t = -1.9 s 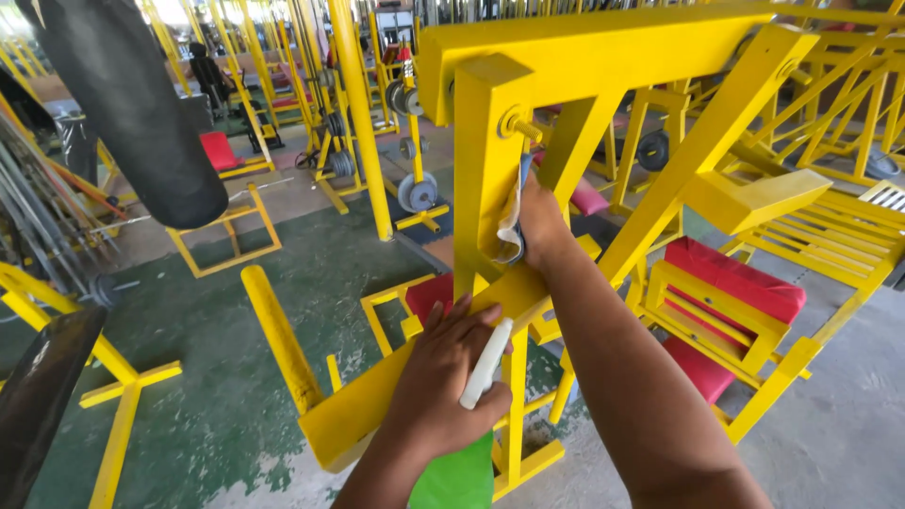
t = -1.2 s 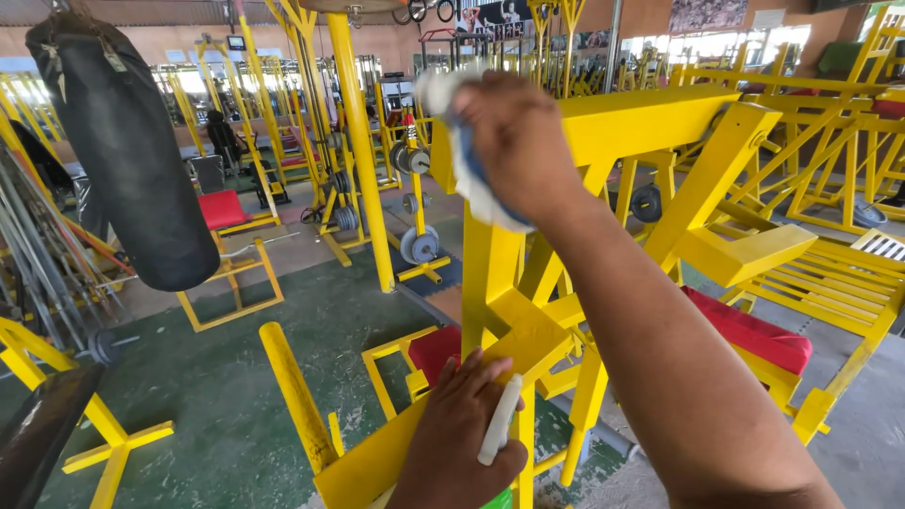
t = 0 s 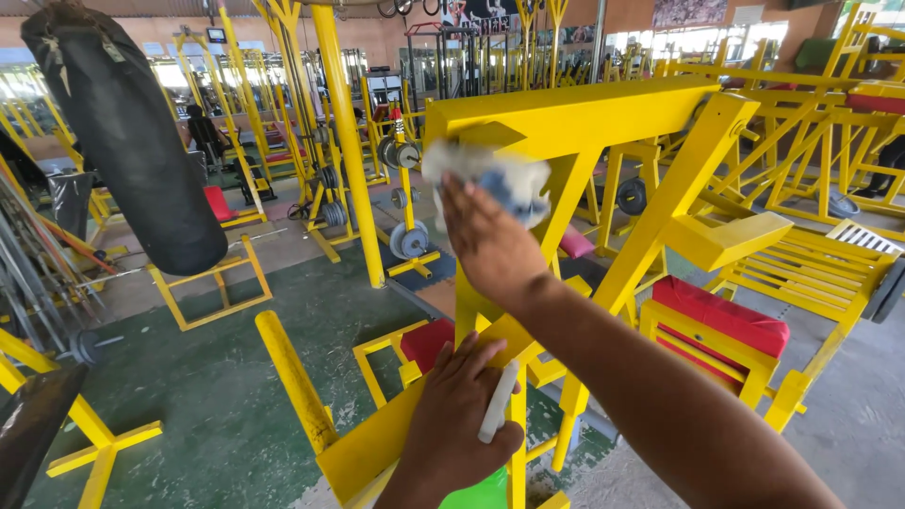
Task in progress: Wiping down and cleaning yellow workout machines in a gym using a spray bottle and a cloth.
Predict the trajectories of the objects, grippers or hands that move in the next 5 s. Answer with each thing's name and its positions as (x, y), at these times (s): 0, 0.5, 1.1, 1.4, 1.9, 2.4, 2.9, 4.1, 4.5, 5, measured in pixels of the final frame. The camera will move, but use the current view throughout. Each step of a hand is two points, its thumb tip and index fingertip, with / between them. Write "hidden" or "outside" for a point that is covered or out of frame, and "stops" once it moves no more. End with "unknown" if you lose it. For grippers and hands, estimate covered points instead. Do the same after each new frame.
green spray bottle with white trigger: (484, 455) (485, 469) (485, 473) (485, 464) (490, 468) (492, 474) (496, 475) outside outside outside
blue and white cleaning cloth: (491, 184) (500, 182) (497, 250) (515, 286) (543, 316) (565, 334) (547, 322) (547, 316) (541, 325) (504, 371)
yellow machine lever arm with handle: (495, 344) (503, 336) (487, 343) (489, 336) (494, 336) (504, 332) (502, 336) (492, 369) (475, 376) (475, 373)
left hand: (506, 424)/(507, 387) (516, 426)/(513, 387) (517, 423)/(508, 386) (519, 422)/(519, 385) (525, 424)/(526, 387) (522, 426)/(523, 385) (527, 431)/(523, 383) outside/(419, 470) outside/(428, 475) outside/(421, 480)
right hand: (463, 242)/(449, 199) (468, 222)/(450, 182) (482, 297)/(454, 272) (512, 332)/(478, 307) (535, 300)/(529, 283) (572, 300)/(542, 290) (532, 356)/(523, 323) (527, 333)/(519, 311) (523, 340)/(520, 317) (483, 394)/(469, 375)

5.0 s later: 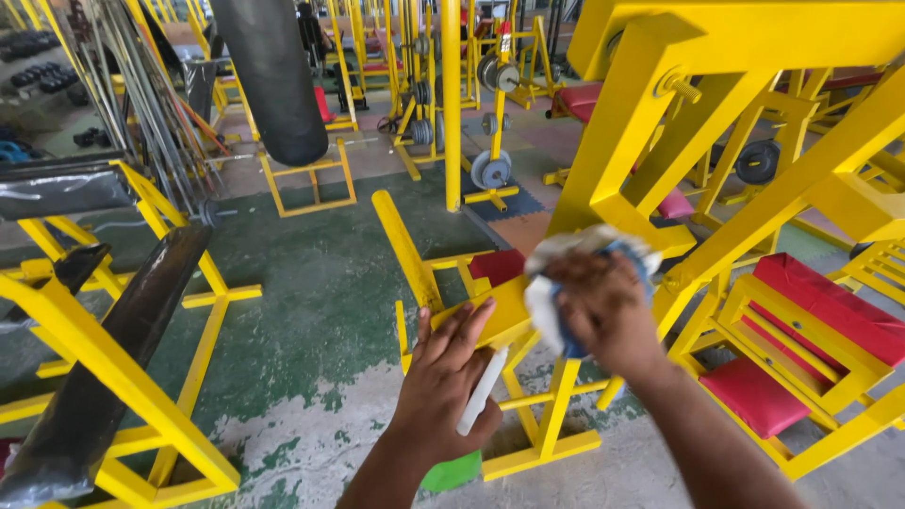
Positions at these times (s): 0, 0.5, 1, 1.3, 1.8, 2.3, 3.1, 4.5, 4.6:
green spray bottle with white trigger: (461, 441) (467, 440) (470, 442) (467, 438) (469, 431) (472, 421) (476, 421) (457, 439) (458, 443)
blue and white cleaning cloth: (587, 286) (574, 294) (539, 316) (522, 306) (471, 311) (393, 275) (401, 247) (605, 282) (615, 279)
yellow machine lever arm with handle: (559, 280) (569, 280) (585, 274) (588, 269) (588, 267) (584, 269) (590, 268) (564, 278) (566, 278)
right hand: (561, 303)/(550, 283) (550, 312)/(541, 271) (523, 348)/(484, 328) (481, 316)/(445, 307) (460, 311)/(413, 322) (412, 267)/(385, 254) (388, 246)/(381, 210) (632, 269)/(633, 253) (647, 268)/(623, 243)

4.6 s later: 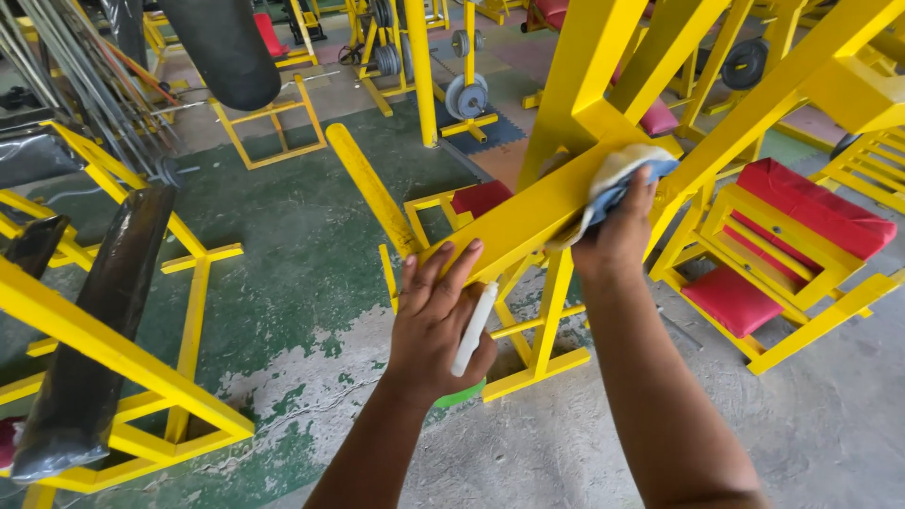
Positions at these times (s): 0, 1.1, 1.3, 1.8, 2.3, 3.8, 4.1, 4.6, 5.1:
green spray bottle with white trigger: (464, 365) (536, 392) (598, 392) (731, 368) (720, 316) (638, 126) stops
blue and white cleaning cloth: (614, 188) (684, 275) (721, 279) (815, 287) (791, 272) outside (685, 32) (641, 110) outside
yellow machine lever arm with handle: (563, 191) (597, 182) (605, 188) (626, 177) stops
left hand: (478, 325)/(480, 289) (551, 353)/(548, 314) (600, 339)/(584, 297) (741, 332)/(740, 276) (737, 284)/(741, 252) (640, 98)/(627, 78) (638, 105)/(623, 76) stops
right hand: (649, 172)/(622, 148) (752, 246)/(698, 229) (790, 253)/(734, 239) (885, 267)/(831, 247) (843, 258)/(808, 245) outside (649, 68)/(679, 25) (628, 149)/(615, 128) outside

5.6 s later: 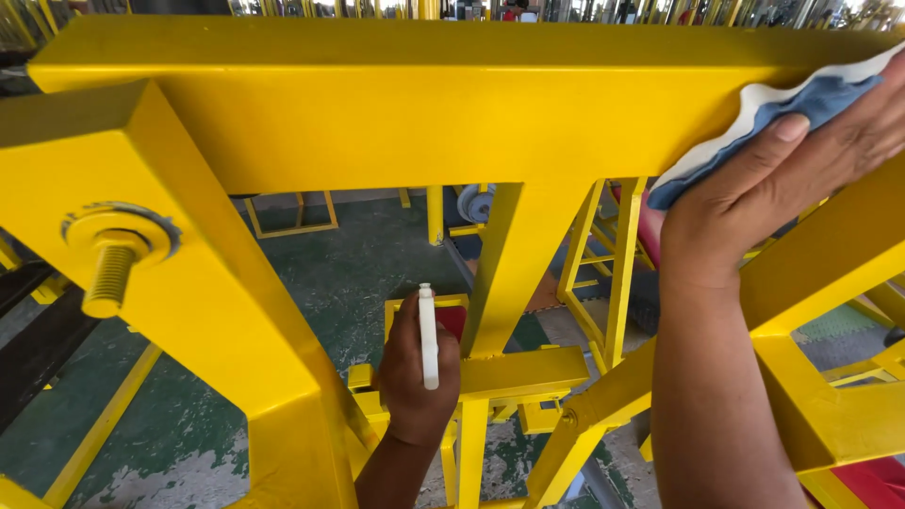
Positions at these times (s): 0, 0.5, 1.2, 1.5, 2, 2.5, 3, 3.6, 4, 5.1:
green spray bottle with white trigger: (428, 356) (440, 363) (429, 358) (437, 355) (423, 352) (447, 349) (450, 357) (443, 351) (445, 348) (432, 347)
blue and white cleaning cloth: (771, 127) (496, 118) (708, 85) (749, 77) (740, 92) (561, 108) (422, 106) (780, 107) (736, 113) (512, 329)
left hand: (439, 331)/(420, 292) (447, 339)/(432, 297) (437, 332)/(420, 293) (443, 329)/(430, 289) (430, 327)/(417, 288) (457, 324)/(438, 289) (465, 323)/(443, 293) (453, 323)/(440, 288) (453, 320)/(438, 286) (439, 322)/(431, 284)
right hand: (792, 129)/(896, 69) (393, 156)/(435, 52) (726, 87)/(738, 45) (761, 65)/(764, 53) (765, 57)/(752, 61) (484, 30)/(507, 53) (324, 84)/(335, 29) (771, 60)/(767, 48) (698, 17)/(699, 45) (525, 308)/(509, 293)

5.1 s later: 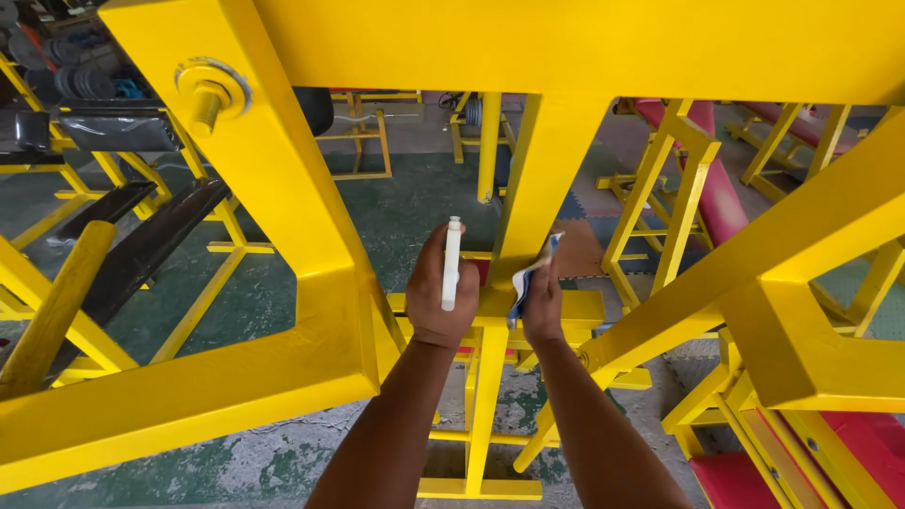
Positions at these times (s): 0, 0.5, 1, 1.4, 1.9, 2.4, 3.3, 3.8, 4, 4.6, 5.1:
blue and white cleaning cloth: (532, 280) (572, 179) (519, 255) (504, 290) (529, 298) (569, 315) (536, 278) (570, 174) (523, 258) (513, 298) (557, 304)
right hand: (547, 260)/(533, 245) (609, 124)/(578, 107) (538, 237)/(551, 210) (513, 270)/(531, 245) (532, 312)/(528, 287) (538, 322)/(558, 291) (569, 239)/(557, 230) (620, 143)/(597, 113) (544, 235)/(550, 211) (507, 335)/(513, 291) (551, 334)/(531, 309)

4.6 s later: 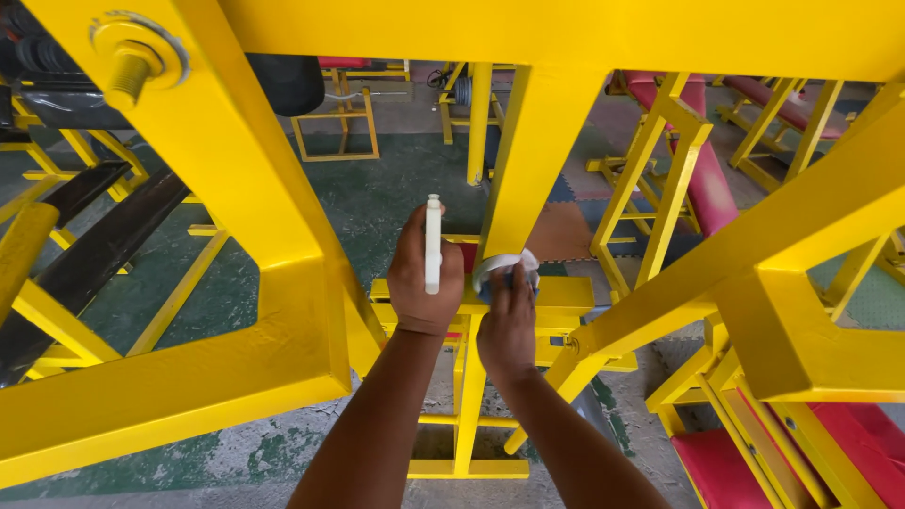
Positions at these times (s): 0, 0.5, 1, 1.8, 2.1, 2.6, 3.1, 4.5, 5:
green spray bottle with white trigger: (431, 264) (430, 267) (450, 306) (474, 395) (484, 396) (526, 399) (532, 412) (482, 325) (486, 285)
blue and white cleaning cloth: (506, 274) (550, 281) (541, 335) (465, 302) (475, 302) (507, 301) (443, 338) (409, 253) (413, 179)
left hand: (441, 242)/(433, 204) (440, 244)/(436, 208) (460, 270)/(463, 236) (464, 323)/(452, 296) (515, 338)/(484, 306) (513, 352)/(507, 305) (413, 331)/(417, 313) (400, 267)/(423, 256) (426, 205)/(449, 188)
right hand: (500, 311)/(507, 267) (543, 311)/(524, 286) (569, 323)/(568, 275) (508, 395)/(493, 358) (474, 436)/(484, 354) (522, 368)/(521, 349) (515, 394)/(517, 344) (478, 313)/(470, 286) (491, 275)/(487, 237)

